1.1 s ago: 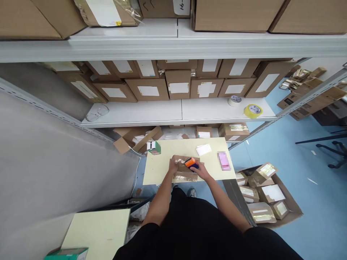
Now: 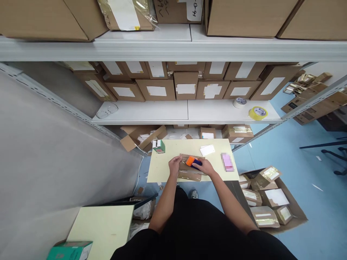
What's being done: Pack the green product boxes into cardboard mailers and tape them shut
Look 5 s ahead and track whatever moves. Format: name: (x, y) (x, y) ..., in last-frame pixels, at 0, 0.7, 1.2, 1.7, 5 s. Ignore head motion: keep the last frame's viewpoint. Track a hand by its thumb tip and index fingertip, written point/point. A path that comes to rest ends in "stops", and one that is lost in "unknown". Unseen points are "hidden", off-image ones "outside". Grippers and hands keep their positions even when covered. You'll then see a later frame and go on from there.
small brown cardboard mailer box: (189, 169) (188, 170) (188, 171) (189, 170) (191, 161)
orange and blue tape dispenser: (193, 162) (185, 161) (185, 160) (192, 163) (219, 170)
right hand: (192, 164)/(195, 162) (183, 162)/(191, 161) (184, 162)/(191, 161) (191, 163)/(200, 162) unknown

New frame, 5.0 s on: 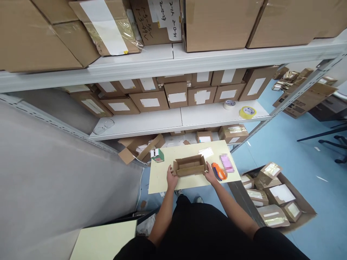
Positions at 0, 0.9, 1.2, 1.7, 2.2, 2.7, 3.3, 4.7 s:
small brown cardboard mailer box: (190, 166) (190, 169) (191, 168) (184, 185) (165, 237) outside outside outside
left hand: (179, 174)/(173, 164) (186, 182)/(185, 176) (187, 181)/(187, 178) (178, 200)/(180, 199) outside outside outside outside

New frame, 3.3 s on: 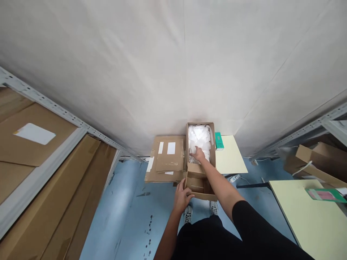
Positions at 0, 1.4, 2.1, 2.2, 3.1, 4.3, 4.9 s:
small brown cardboard mailer box: (200, 183) (262, 193) (346, 225) outside stops
green product box: (326, 194) (326, 194) (326, 194) (326, 194) (324, 184) outside (328, 235)
white foam padding: (196, 152) (263, 193) (346, 230) outside outside outside hidden
left hand: (192, 195)/(191, 193) (248, 200)/(247, 197) (313, 216)/(314, 216) (321, 223)/(322, 222) (331, 182)/(344, 172) outside (321, 222)/(329, 222)
right hand: (191, 154)/(195, 147) (265, 203)/(266, 206) outside outside (332, 187)/(344, 187) unknown

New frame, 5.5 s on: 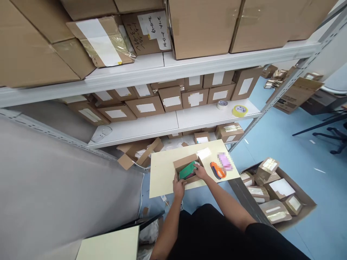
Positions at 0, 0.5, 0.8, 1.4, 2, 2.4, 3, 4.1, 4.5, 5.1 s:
small brown cardboard mailer box: (188, 172) (184, 181) (175, 199) outside outside outside outside (154, 236) (176, 180) (180, 170)
green product box: (188, 170) (184, 182) (175, 200) outside outside outside outside (155, 234) (178, 179) (180, 167)
white foam padding: hidden hidden hidden hidden hidden hidden outside (152, 240) (171, 184) (176, 172)
left hand: (185, 182)/(185, 181) (184, 198)/(184, 195) (177, 220)/(178, 216) outside outside outside outside (161, 250)/(162, 244) (173, 196)/(174, 193) (171, 180)/(166, 175)
right hand: (195, 169)/(193, 164) (190, 174)/(191, 170) (183, 187)/(184, 190) (164, 256)/(171, 257) outside outside outside (166, 223)/(159, 218) (194, 178)/(192, 172) (196, 173)/(200, 164)

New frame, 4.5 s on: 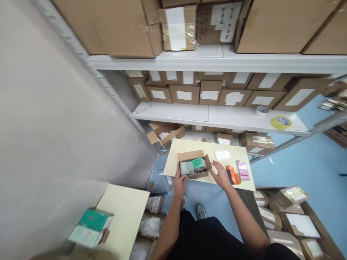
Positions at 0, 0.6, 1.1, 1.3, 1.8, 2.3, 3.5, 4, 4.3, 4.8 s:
small brown cardboard mailer box: (193, 165) (198, 160) (197, 159) (197, 160) (200, 161) (200, 161) (197, 159) stops
green product box: (195, 165) (200, 158) (200, 157) (201, 158) (203, 159) (205, 160) (200, 161) (198, 159) stops
white foam padding: (187, 168) (192, 159) (195, 159) (195, 160) hidden hidden (195, 157) stops
left hand: (186, 177)/(187, 176) (186, 165)/(182, 159) (191, 170)/(192, 161) (191, 171)/(192, 161) (196, 162)/(201, 155) (203, 163)/(205, 155) (201, 165)/(204, 159) (189, 171)/(192, 165) (189, 159)/(188, 154) (189, 160)/(193, 146)
right hand: (211, 169)/(209, 163) (211, 167)/(216, 161) (205, 166)/(205, 158) (206, 163)/(207, 159) (216, 161)/(214, 161) (216, 162)/(215, 159) (204, 166)/(204, 160) (201, 164)/(204, 160) (201, 164)/(203, 160) (203, 162)/(210, 156)

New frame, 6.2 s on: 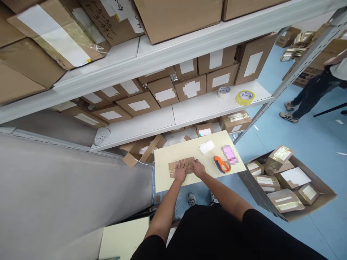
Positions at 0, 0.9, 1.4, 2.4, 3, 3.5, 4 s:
small brown cardboard mailer box: (182, 168) (194, 166) (195, 166) (193, 168) stops
orange and blue tape dispenser: (222, 165) (219, 161) hidden (204, 165) (196, 166) (190, 168) (192, 163)
left hand: (188, 170)/(188, 161) (205, 171)/(200, 160) (206, 173)/(201, 160) (197, 158)/(198, 160) (180, 164)/(183, 164) (175, 168)/(179, 171) (175, 167)/(179, 167)
right hand: (190, 166)/(191, 162) (221, 167)/(220, 163) unknown

